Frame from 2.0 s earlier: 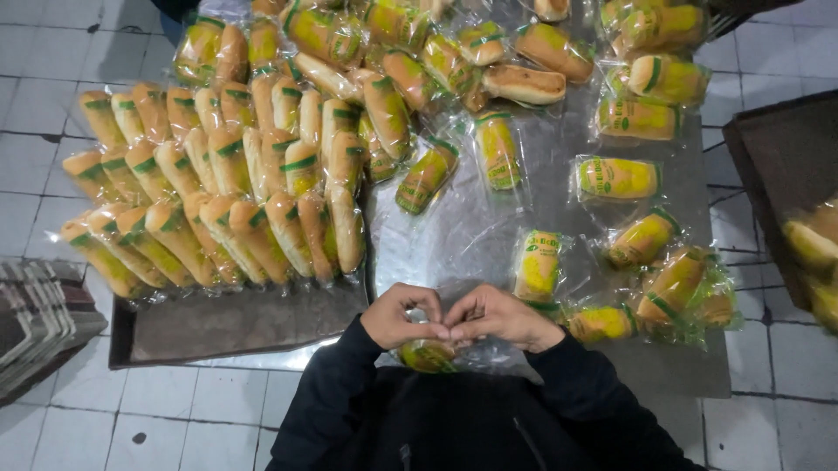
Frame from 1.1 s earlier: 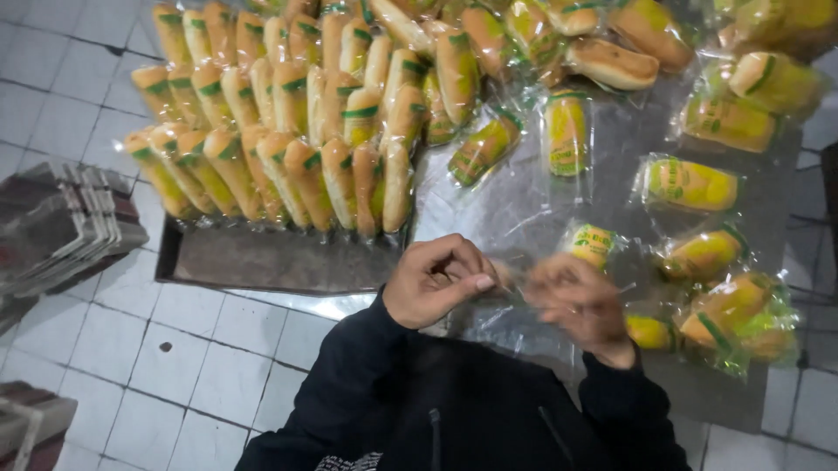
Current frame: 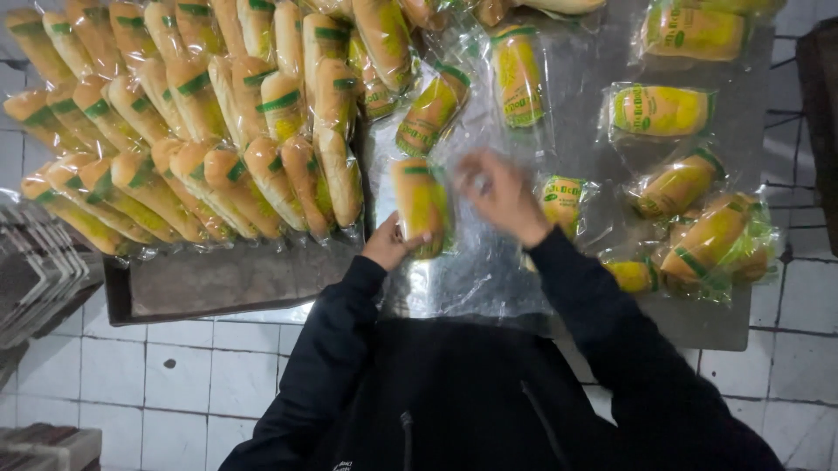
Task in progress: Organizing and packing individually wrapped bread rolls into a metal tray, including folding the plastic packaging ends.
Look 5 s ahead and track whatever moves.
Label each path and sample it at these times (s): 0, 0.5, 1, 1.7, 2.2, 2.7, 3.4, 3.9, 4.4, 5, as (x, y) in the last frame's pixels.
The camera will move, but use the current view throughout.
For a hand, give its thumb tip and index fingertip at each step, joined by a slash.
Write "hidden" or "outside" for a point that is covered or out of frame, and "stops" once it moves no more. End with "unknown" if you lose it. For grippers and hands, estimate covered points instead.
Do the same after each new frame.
wrapped bread roll: (422, 207) (419, 210) (418, 222) (418, 222) (418, 222) (418, 222) (435, 229) (441, 232) (404, 212) (379, 211)
wrapped bread roll: (519, 77) (510, 121) (447, 271) (453, 280) (443, 277) (447, 263) (424, 235) (502, 202) (437, 221) (408, 213)
wrapped bread roll: (560, 209) (560, 209) (560, 209) (560, 209) (560, 209) (560, 209) (560, 209) (560, 209) (552, 221) (429, 224)
left hand: (432, 234)/(414, 211) (456, 226)/(447, 188) (441, 267)/(429, 186) (454, 260)/(447, 250) (409, 238)/(399, 240) (429, 222)/(413, 224) (420, 252)/(411, 259) (447, 251)/(417, 243) (445, 249)/(385, 206) (444, 253)/(395, 212)
right hand: (458, 188)/(462, 171) (511, 153)/(539, 128) (491, 253)/(506, 197) (471, 255)/(468, 266) (702, 278)/(687, 274) unknown

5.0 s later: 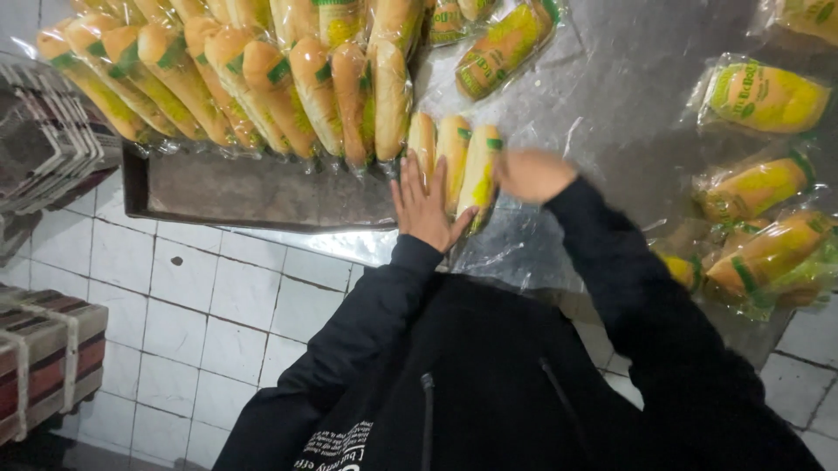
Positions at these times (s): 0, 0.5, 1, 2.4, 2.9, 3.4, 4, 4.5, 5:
wrapped bread roll: (504, 50) (551, 91) (522, 238) (510, 285) (543, 204) (577, 160) (516, 179) stops
wrapped bread roll: hidden hidden hidden hidden hidden hidden hidden (528, 85) (490, 222)
left hand: (480, 210)/(438, 156) (445, 174)/(446, 161) (510, 202)/(519, 179) (489, 317)/(465, 299) (468, 232)/(441, 241) (447, 189)/(441, 164) (453, 190)/(450, 163) (513, 188)/(465, 110) (471, 213)/(493, 175)
right hand: (489, 172)/(495, 164) (537, 116)/(572, 91) (504, 261)/(531, 184) (525, 294)/(555, 193) (574, 186)/(572, 189) (562, 203)/(605, 171) (535, 53)/(551, 17) (559, 105)/(541, 76) (599, 215)/(614, 152)

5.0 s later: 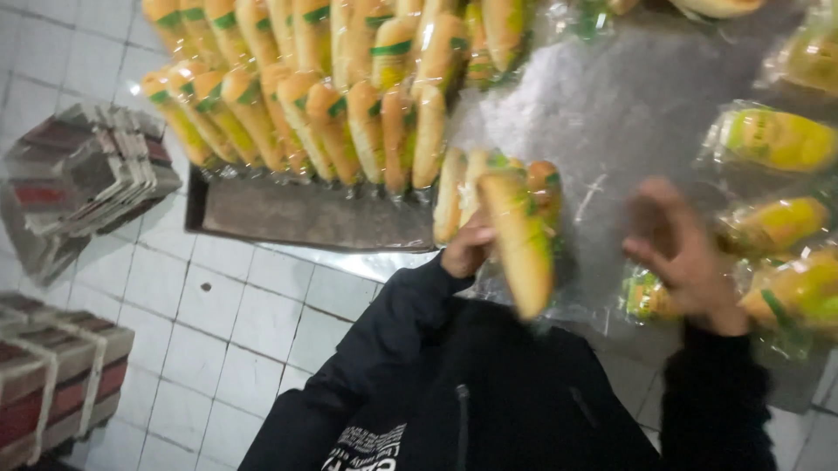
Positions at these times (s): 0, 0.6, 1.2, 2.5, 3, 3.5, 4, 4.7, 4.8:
wrapped bread roll: (449, 196) (449, 196) (449, 196) (449, 196) (449, 196) (471, 194) (448, 199) (151, 170) (155, 161)
wrapped bread roll: (475, 183) (475, 183) (475, 183) (475, 183) (475, 183) (499, 202) (468, 210) (165, 167) (172, 160)
wrapped bread roll: (516, 194) (516, 194) (516, 194) (516, 194) (516, 194) (526, 216) (498, 235) (195, 171) (203, 165)
wrapped bread roll: (545, 194) (545, 194) (545, 194) (545, 194) (545, 194) (555, 220) (527, 237) (222, 172) (231, 168)
wrapped bread roll: (517, 242) (519, 265) (561, 326) (562, 144) (628, 189) (585, 215) (569, 244) (276, 184) (281, 180)
left hand: (500, 233)/(521, 200) (523, 209)/(526, 188) (550, 311)/(548, 287) (498, 194)/(483, 195) (462, 221)/(423, 194) (503, 240)/(457, 192) (487, 264)/(441, 188) (233, 213)/(178, 175) (244, 203)/(185, 172)
right hand: (623, 235)/(635, 180) (542, 236)/(539, 200) (540, 320)/(546, 309) (563, 234)/(580, 243) (595, 223)/(641, 205) (542, 245)/(606, 208) (513, 274)/(573, 236) (256, 225)/(282, 172) (254, 222)/(278, 170)

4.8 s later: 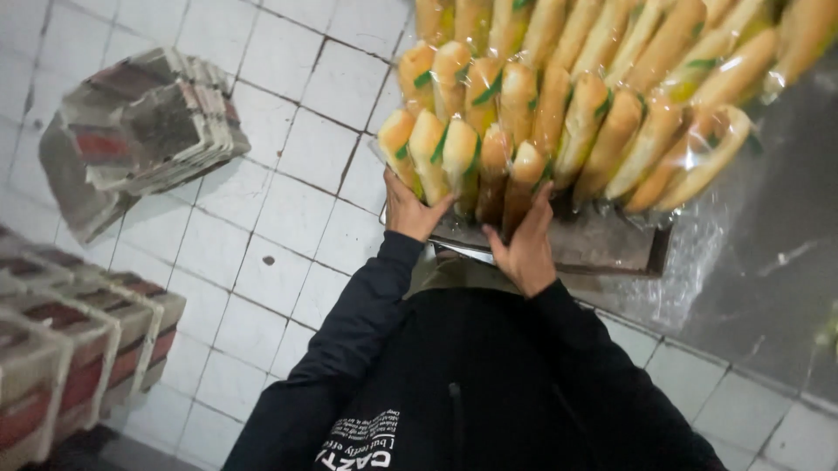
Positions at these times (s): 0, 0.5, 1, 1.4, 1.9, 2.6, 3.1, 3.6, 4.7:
wrapped bread roll: (824, 58) (824, 58) (824, 58) (824, 58) (824, 58) (763, 89) (791, 225) stops
wrapped bread roll: hidden hidden hidden hidden hidden outside (771, 140) stops
wrapped bread roll: hidden hidden hidden hidden hidden outside (793, 52) stops
left hand: (456, 204)/(391, 162) (408, 156)/(383, 133) (494, 116)/(482, 117) (656, 267)/(659, 258) (690, 305)/(705, 257) (701, 298)/(677, 258) (688, 242)/(671, 257) (673, 177)/(617, 166) (828, 279)/(777, 225)
right hand: (486, 230)/(552, 181) (641, 283)/(630, 264) (748, 383)/(773, 373) (804, 311)/(805, 296) (836, 230)/(834, 201) (793, 27)/outside outside outside outside

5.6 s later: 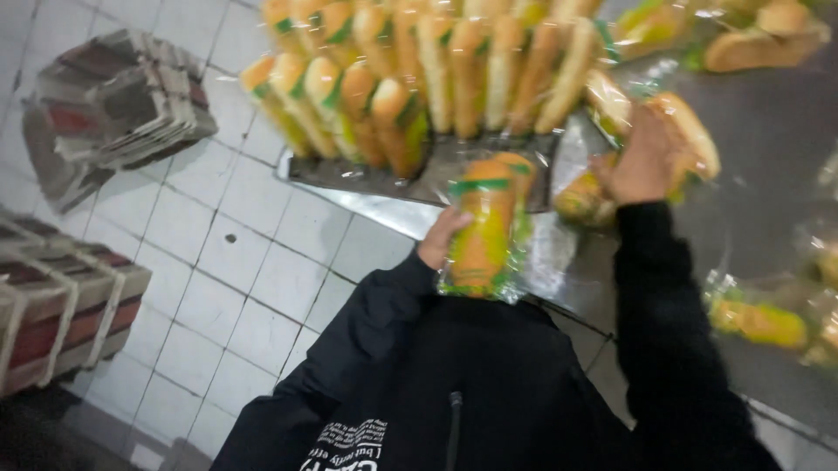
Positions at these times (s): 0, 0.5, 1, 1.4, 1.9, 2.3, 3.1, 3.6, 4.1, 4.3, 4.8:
wrapped bread roll: (657, 191) (657, 191) (657, 191) (657, 191) (674, 208) (560, 148) (545, 136) stops
wrapped bread roll: (583, 196) (583, 196) (583, 196) (623, 191) (554, 210) (525, 133) (514, 136) stops
wrapped bread roll: (610, 107) (495, 135) (487, 122) (485, 132) stops
wrapped bread roll: (687, 135) (687, 135) (687, 135) (687, 135) (687, 135) (687, 135) (685, 113) (606, 291) (615, 287) (605, 299) (523, 323)
wrapped bread roll: (508, 190) (465, 127) (454, 113) (451, 137) stops
wrapped bread roll: (479, 233) (425, 105) (422, 93) (422, 118) stops
left hand: (475, 217)/(490, 206) (465, 159)/(438, 110) (442, 167)/(463, 152) (499, 241)/(516, 231) (567, 245)/(546, 206) (511, 185)/(507, 152) (467, 223)/(481, 215) (572, 293)/(622, 242) (630, 270)/(649, 228) (627, 258)/(635, 256) (561, 317)/(562, 311)
right hand: (605, 160)/(641, 114) (514, 180)/(537, 152) (485, 171)/(512, 125) (585, 216)/(648, 201) (634, 236)/(698, 210) (533, 190)/(582, 155) (664, 161)/(721, 103) (614, 262)/(605, 260) (602, 315)/(610, 286) (581, 318)/(616, 263) (548, 305)/(545, 314)

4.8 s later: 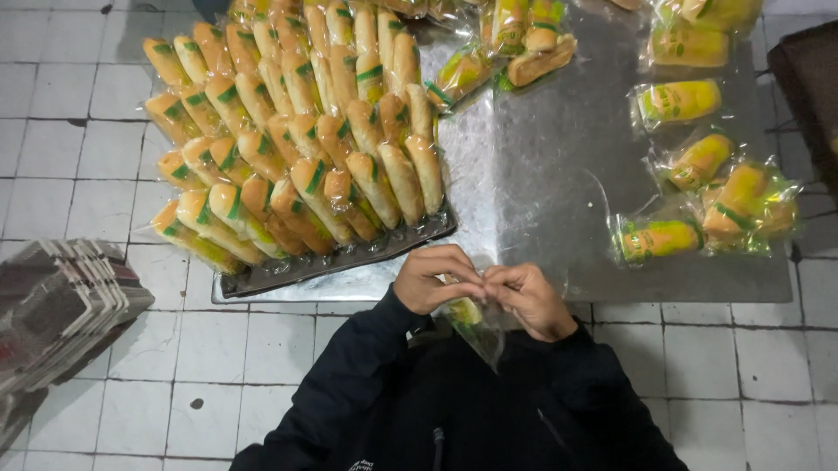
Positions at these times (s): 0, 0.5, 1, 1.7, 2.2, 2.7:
wrapped bread roll: (463, 311) (446, 297) (475, 318) (518, 273) (534, 205) (535, 199)
left hand: (482, 287)/(481, 281) (406, 256)/(401, 263) (450, 250)/(447, 251) (511, 183)/(509, 187) (508, 202)/(501, 209) (518, 213)/(509, 224)
right hand: (480, 290)/(482, 299) (557, 318)/(540, 283) (553, 275)/(558, 215) (562, 244)/(572, 225) (566, 210)/(571, 221) (560, 200)/(567, 192)

